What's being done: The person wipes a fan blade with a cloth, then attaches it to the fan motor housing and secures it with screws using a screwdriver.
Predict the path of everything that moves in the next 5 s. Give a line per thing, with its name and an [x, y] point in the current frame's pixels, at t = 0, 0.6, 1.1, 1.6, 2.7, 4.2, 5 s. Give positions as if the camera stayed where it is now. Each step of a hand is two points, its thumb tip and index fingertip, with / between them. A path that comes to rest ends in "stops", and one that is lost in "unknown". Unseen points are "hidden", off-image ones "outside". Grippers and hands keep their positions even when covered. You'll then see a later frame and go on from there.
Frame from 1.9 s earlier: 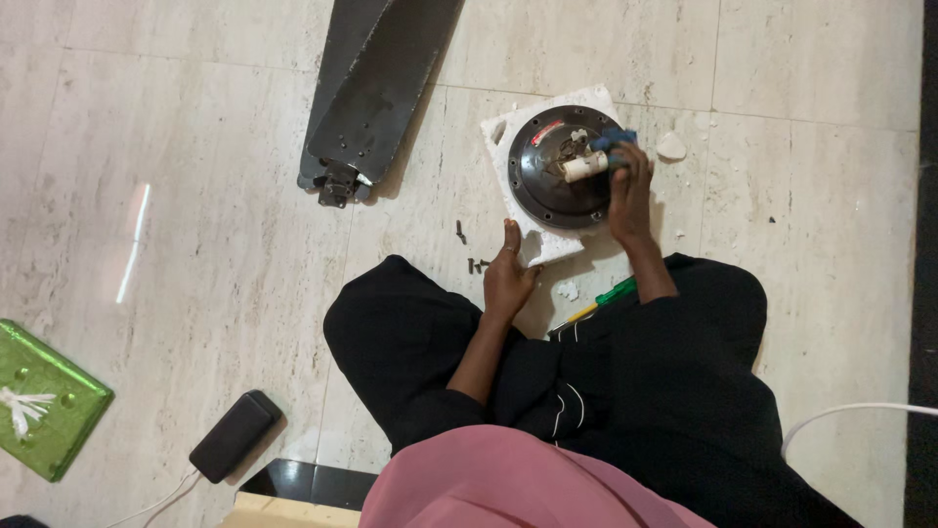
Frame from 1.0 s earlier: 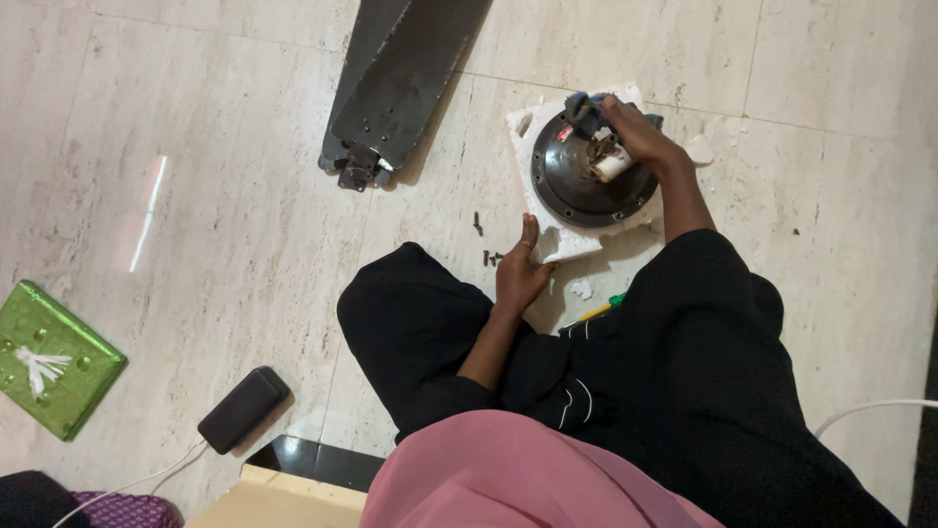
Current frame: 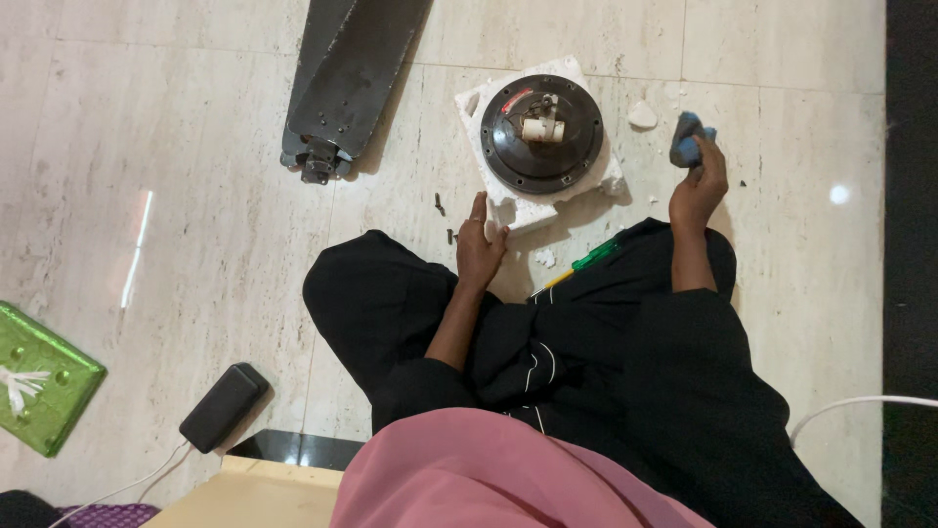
blue checked cloth: [686, 141] [661, 165] [670, 171] [652, 158] [649, 159] [461, 183] [464, 174]
dark brown fan blade: [353, 76] [353, 76] [353, 76] [337, 50] [367, 26] [620, 125] [589, 175]
left hand: [505, 229]/[478, 191] [490, 229]/[484, 195] [495, 230]/[487, 202] [355, 141]/[347, 140] [337, 134]/[334, 135] [479, 227]/[482, 205] [469, 215]/[474, 183]
right hand: [700, 170]/[696, 136] [664, 178]/[670, 144] [621, 189]/[619, 168] [615, 185]/[622, 155] [611, 187]/[620, 163] [464, 219]/[460, 182] [467, 200]/[460, 163]

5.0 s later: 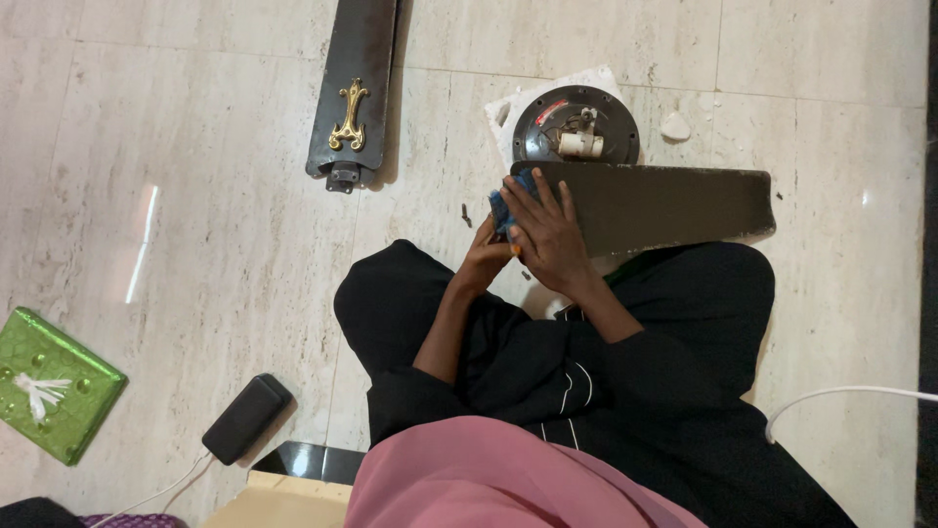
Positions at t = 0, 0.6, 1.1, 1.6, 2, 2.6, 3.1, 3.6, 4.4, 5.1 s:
blue checked cloth: [510, 202] [534, 210] [505, 203] [556, 215] [544, 246] [602, 225] [579, 212] [607, 200] [707, 174] [636, 169]
dark brown fan blade: [642, 207] [646, 211] [634, 226] [636, 223] [633, 225] [635, 227] [631, 226] [639, 226] [634, 224] [617, 214]
left hand: [510, 241]/[514, 206] [503, 208]/[516, 204] [479, 195]/[501, 216] [502, 199]/[499, 203] [499, 196]/[497, 199] [495, 200]/[494, 197] [494, 200]/[499, 192] [494, 199]/[499, 192] [498, 199]/[503, 192] [493, 200]/[495, 192]
right hand: [512, 228]/[505, 190] [544, 226]/[552, 186] [492, 242]/[489, 201] [576, 226]/[588, 195] [542, 246]/[558, 212] [619, 212]/[622, 196] [567, 229]/[599, 196] [591, 214]/[633, 184] [689, 171]/[732, 171] [622, 182]/[661, 147]

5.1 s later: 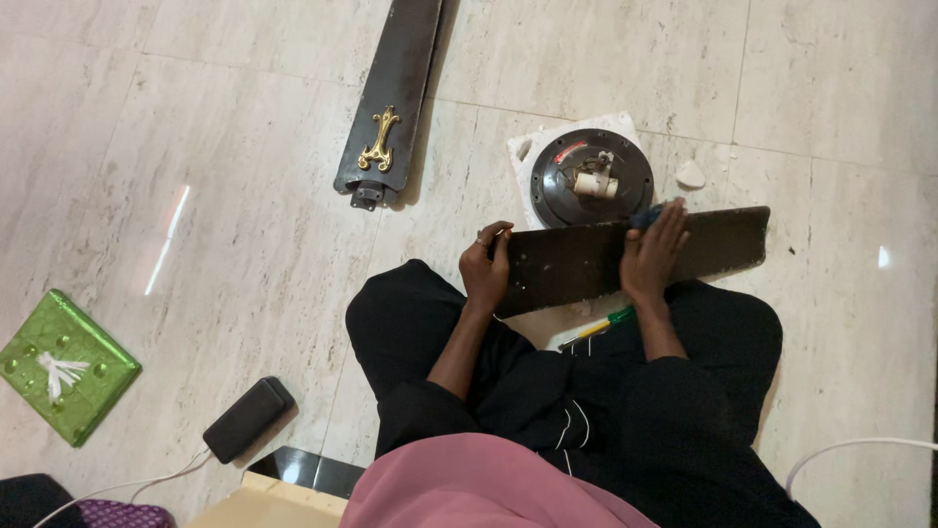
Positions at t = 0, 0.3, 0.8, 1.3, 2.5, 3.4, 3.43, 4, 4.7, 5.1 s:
blue checked cloth: [648, 219] [740, 196] [725, 224] [534, 266] [591, 242] [613, 279] [615, 280] [614, 303] [608, 295] [604, 291]
dark brown fan blade: [623, 260] [625, 255] [630, 255] [635, 251] [645, 241] [658, 271] [663, 274] [720, 263] [639, 243] [619, 245]
left hand: [505, 233]/[508, 226] [513, 237]/[508, 226] [511, 237]/[505, 230] [514, 239]/[512, 233] [522, 234]/[517, 226] [443, 221]/[446, 211] [446, 221]/[448, 211] [517, 251]/[508, 221] [507, 247]/[491, 233] [502, 248]/[492, 236]
right hand: [633, 229]/[674, 200] [740, 194]/[767, 191] [716, 215]/[749, 232] [530, 288]/[553, 239] [576, 257]/[617, 226] [610, 269]/[615, 268] [610, 271]/[616, 270] [613, 293]/[611, 292] [612, 287]/[608, 282] [602, 267]/[612, 258]

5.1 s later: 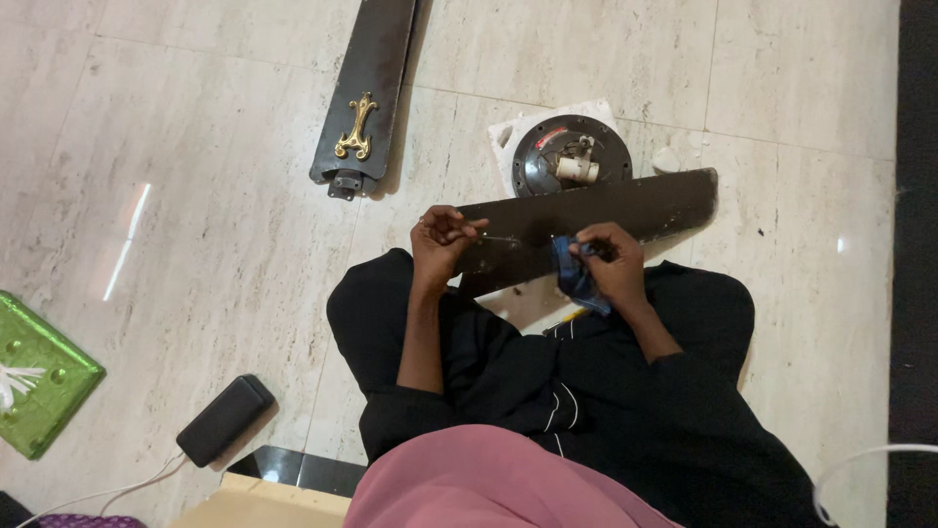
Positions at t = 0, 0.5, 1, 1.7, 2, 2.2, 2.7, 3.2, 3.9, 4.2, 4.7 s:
blue checked cloth: [576, 273] [513, 301] [621, 230] [592, 236] [568, 226] [550, 231] [505, 244] [526, 240] [553, 236] [559, 234] [725, 210]
dark brown fan blade: [589, 226] [609, 230] [604, 223] [611, 236] stops
left hand: [474, 232]/[463, 220] [481, 237]/[492, 225] [480, 231]/[492, 220] [486, 233]/[493, 224] [486, 232]/[493, 225] [484, 231]/[489, 219] [483, 223]/[483, 211] [478, 222]/[482, 208] [481, 221]/[483, 209] stops
right hand: [573, 249]/[583, 239] [494, 251]/[502, 208] [630, 218]/[672, 201] [605, 238]/[630, 207] [570, 230]/[583, 203] [493, 279]/[491, 246] [509, 265]/[526, 225] [484, 299]/[478, 266] [552, 253]/[573, 219] [557, 250]/[583, 218] [714, 208]/[744, 219]

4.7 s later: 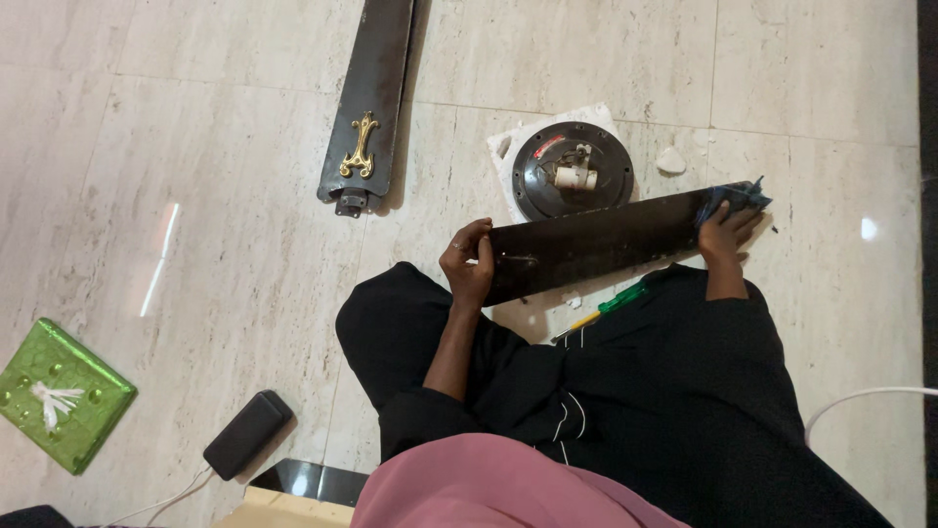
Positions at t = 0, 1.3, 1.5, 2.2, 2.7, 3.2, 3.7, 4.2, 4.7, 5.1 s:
blue checked cloth: [736, 202] [710, 186] [727, 198] [539, 256] [714, 186] [732, 198] [616, 242] [641, 211] [734, 191] [705, 225]
right hand: [724, 202]/[757, 210] [685, 189]/[731, 182] [710, 198]/[751, 205] [527, 286]/[557, 244] [694, 187]/[739, 177] [717, 191]/[757, 204] [579, 265]/[626, 239] [616, 225]/[658, 201] [723, 185]/[760, 188] [703, 210]/[738, 230]

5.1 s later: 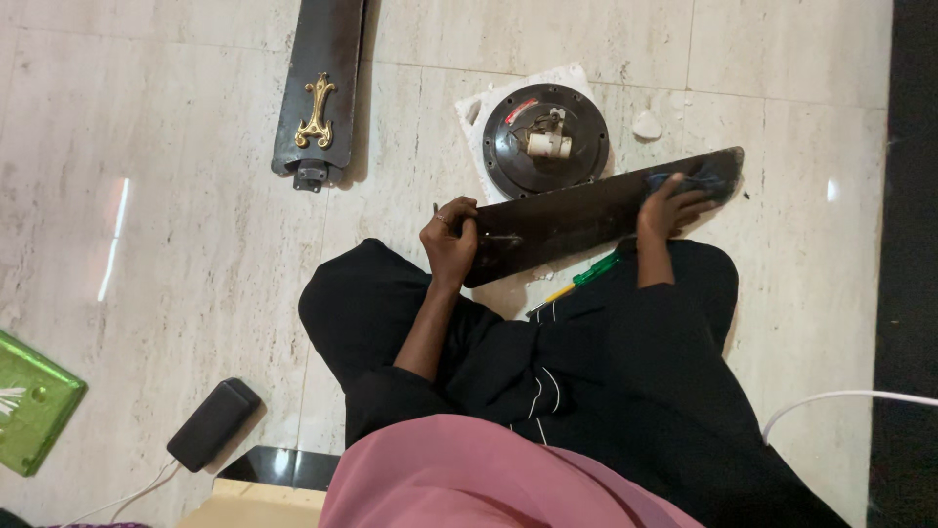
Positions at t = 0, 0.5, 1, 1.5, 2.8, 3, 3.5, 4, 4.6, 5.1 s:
blue checked cloth: [682, 186] [518, 216] [479, 206] [508, 260] [640, 222] [632, 216] [570, 97] [632, 144] [629, 217] [636, 215]
dark brown fan blade: [604, 213] [604, 204] [600, 211] [599, 218] [609, 184] [617, 151] [521, 31] [358, 121] [370, 168] [321, 152]
left hand: [467, 216]/[472, 209] [462, 213]/[468, 208] [452, 207]/[461, 200] [439, 206]/[452, 197] [460, 212]/[452, 197] [448, 204]/[441, 197] [460, 199]/[450, 195] [448, 193]/[442, 182] [449, 194]/[439, 186] [463, 196]/[451, 192]
right hand: [680, 171]/[714, 191] [508, 244]/[531, 201] [475, 259]/[468, 224] [478, 287]/[472, 281] [656, 196]/[649, 186] [637, 189]/[647, 173] [540, 66]/[561, 17] [625, 113]/[635, 93] [634, 181]/[682, 156] [558, 280]/[560, 260]

